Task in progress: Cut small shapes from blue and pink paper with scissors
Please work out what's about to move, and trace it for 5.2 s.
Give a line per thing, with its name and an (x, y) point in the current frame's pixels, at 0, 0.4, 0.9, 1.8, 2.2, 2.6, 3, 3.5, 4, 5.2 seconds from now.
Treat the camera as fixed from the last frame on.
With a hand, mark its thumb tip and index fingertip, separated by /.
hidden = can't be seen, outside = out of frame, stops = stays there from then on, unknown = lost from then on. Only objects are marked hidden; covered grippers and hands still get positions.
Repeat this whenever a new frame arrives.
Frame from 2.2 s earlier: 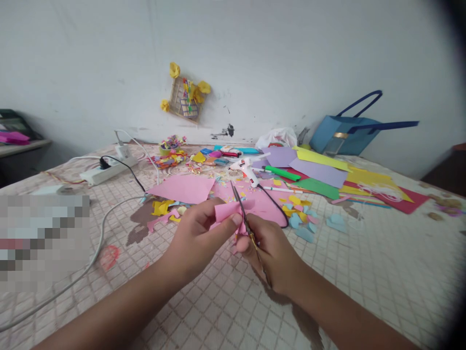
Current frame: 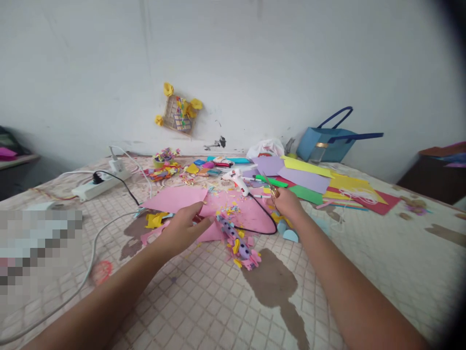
gold-handled scissors: (274, 191) (274, 190) (275, 191) (246, 195) (239, 203) (244, 205) (242, 207) (222, 230) stops
small pink paper piece: (201, 218) (201, 219) (197, 219) (216, 219) (215, 225) (214, 222) (212, 215) (202, 203) (209, 208) (209, 208)
left hand: (214, 216)/(206, 225) (213, 219)/(207, 226) (212, 218)/(201, 226) (212, 220)/(209, 219) (212, 222)/(211, 214) (214, 223)/(207, 232) (210, 217)/(202, 229) (200, 207)/(198, 219) (208, 213)/(205, 223) (208, 214)/(203, 226)
right hand: (269, 194)/(271, 192) (271, 196)/(273, 192) (273, 198)/(275, 195) (221, 216)/(234, 210) (221, 223)/(231, 218) (225, 222)/(234, 216) (223, 216)/(233, 219) (206, 249)/(219, 244) (203, 245)/(220, 245) (207, 244)/(228, 247)

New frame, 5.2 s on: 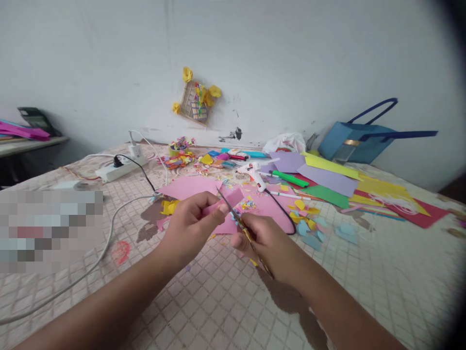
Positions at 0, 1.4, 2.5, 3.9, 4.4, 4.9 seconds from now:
small pink paper piece: (229, 200) (229, 204) (231, 206) (229, 215) (230, 214) (227, 208)
left hand: (229, 206)/(222, 218) (226, 209)/(224, 218) (228, 209)/(225, 219) (89, 195)/(93, 203) (133, 183)/(133, 179) (215, 205)/(216, 212)
right hand: (225, 237)/(247, 243) (224, 237)/(247, 243) (229, 235)/(245, 242) (222, 243)/(234, 250) (225, 238)/(238, 249) (225, 237)/(239, 246)

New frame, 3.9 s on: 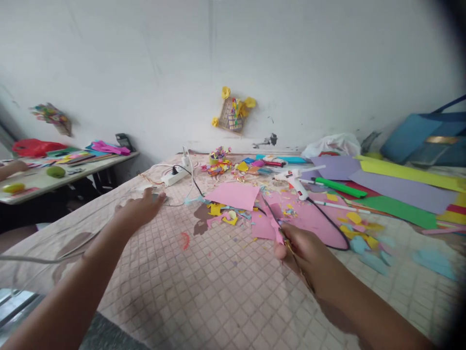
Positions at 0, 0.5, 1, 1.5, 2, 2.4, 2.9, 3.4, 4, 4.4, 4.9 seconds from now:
gold-handled scissors: (282, 235) (284, 235) (282, 233) (280, 233) (281, 232) (279, 232) (280, 236) (281, 235) (283, 235) (283, 233) (293, 226)
small pink paper piece: (274, 220) (275, 219) (273, 213) (270, 218) (269, 216) (268, 220) (269, 223) (272, 226) (274, 225) (274, 225) (287, 214)
left hand: (164, 195)/(165, 201) (195, 188)/(193, 185) (263, 209)/(263, 216) (262, 210)/(260, 220) (265, 212)/(263, 223) (264, 214)/(261, 226) (265, 214)/(263, 225) (271, 215)/(269, 227) (273, 217)/(269, 228) (276, 218)/(272, 230) (291, 213)/(283, 223)
right hand: (269, 243)/(279, 252) (271, 240)/(283, 252) (271, 239)/(284, 249) (275, 242)/(284, 250) (270, 242)/(284, 250) (273, 242)/(283, 252) (270, 246)/(283, 253) (271, 244)/(280, 249) (270, 241)/(279, 247) (267, 241)/(281, 247) (281, 233)/(281, 235)

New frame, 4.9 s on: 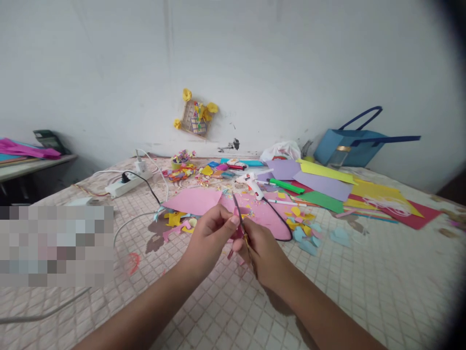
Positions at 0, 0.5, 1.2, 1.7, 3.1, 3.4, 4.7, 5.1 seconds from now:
gold-handled scissors: (243, 229) (273, 210) (300, 200) (319, 203) (288, 196) (283, 201) (274, 199) (238, 234)
small pink paper piece: (237, 220) (276, 201) (316, 188) (335, 192) (188, 198) (172, 218) (163, 232) (163, 232)
purple dotted paper craft with colorful bows: hidden (253, 249) (253, 249) (253, 249) (253, 249) (253, 249) (245, 230) (228, 194)
left hand: (240, 218)/(234, 229) (277, 198)/(264, 210) (307, 190)/(296, 196) (323, 195)/(324, 196) (187, 196)/(191, 194) (177, 212)/(175, 217) (240, 236)/(243, 226) (218, 208)/(216, 201)
right hand: (231, 239)/(235, 240) (266, 214)/(251, 212) (294, 198)/(274, 209) (329, 191)/(293, 200) (288, 196)/(267, 205) (282, 201)/(264, 206) (277, 203)/(265, 224) (229, 238)/(245, 263)

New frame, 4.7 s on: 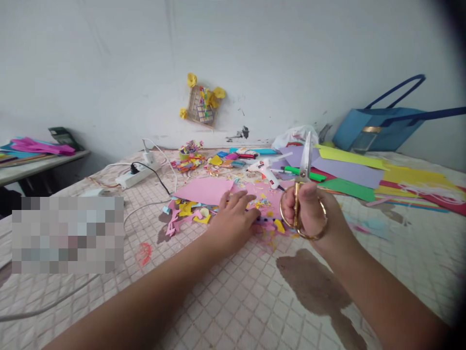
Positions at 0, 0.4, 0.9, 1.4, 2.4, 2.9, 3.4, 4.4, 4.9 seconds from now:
gold-handled scissors: (302, 181) (258, 223) (256, 222) (257, 220) (258, 227) (258, 222) (257, 224) (257, 214) (257, 215)
purple dotted paper craft with colorful bows: (262, 220) (243, 180) (239, 178) (244, 181) (248, 186) (247, 186) (246, 187) (240, 182) (238, 185)
left hand: (257, 226)/(259, 216) (232, 196)/(229, 188) (231, 194)/(225, 187) (234, 194)/(230, 188) (233, 197)/(235, 190) (230, 196)/(232, 191) (230, 196)/(233, 190) (233, 194)/(229, 179) (231, 191)/(230, 188)
right hand: (308, 185)/(289, 212) (248, 226)/(266, 255) (255, 213)/(262, 258) (251, 215)/(260, 256) (245, 235)/(267, 251) (254, 212)/(261, 248) (244, 227)/(259, 257) (256, 223)/(265, 225) (258, 221)/(266, 224)

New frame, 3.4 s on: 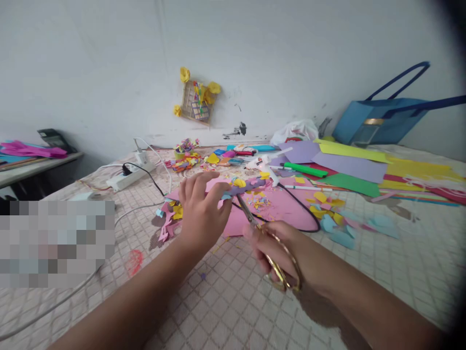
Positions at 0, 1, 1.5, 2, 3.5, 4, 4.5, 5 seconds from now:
gold-handled scissors: (256, 227) (256, 215) (257, 216) (255, 218) (257, 223) (257, 225) (253, 233) (253, 233)
purple dotted paper craft with colorful bows: (244, 187) (237, 181) (234, 184) (229, 187) (221, 188) stops
left hand: (226, 197)/(230, 190) (229, 195)/(225, 178) (227, 191)/(226, 188) (223, 195)/(228, 177) (223, 198)/(223, 176) (220, 198)/(221, 176) (221, 197)/(221, 174) (224, 201)/(223, 178)
right hand: (242, 232)/(260, 264) (255, 225)/(265, 226) (258, 223)/(266, 226) (253, 226)/(266, 234) (252, 233)/(269, 241) (249, 236)/(267, 245) (255, 237)/(268, 267) (244, 245)/(264, 263)

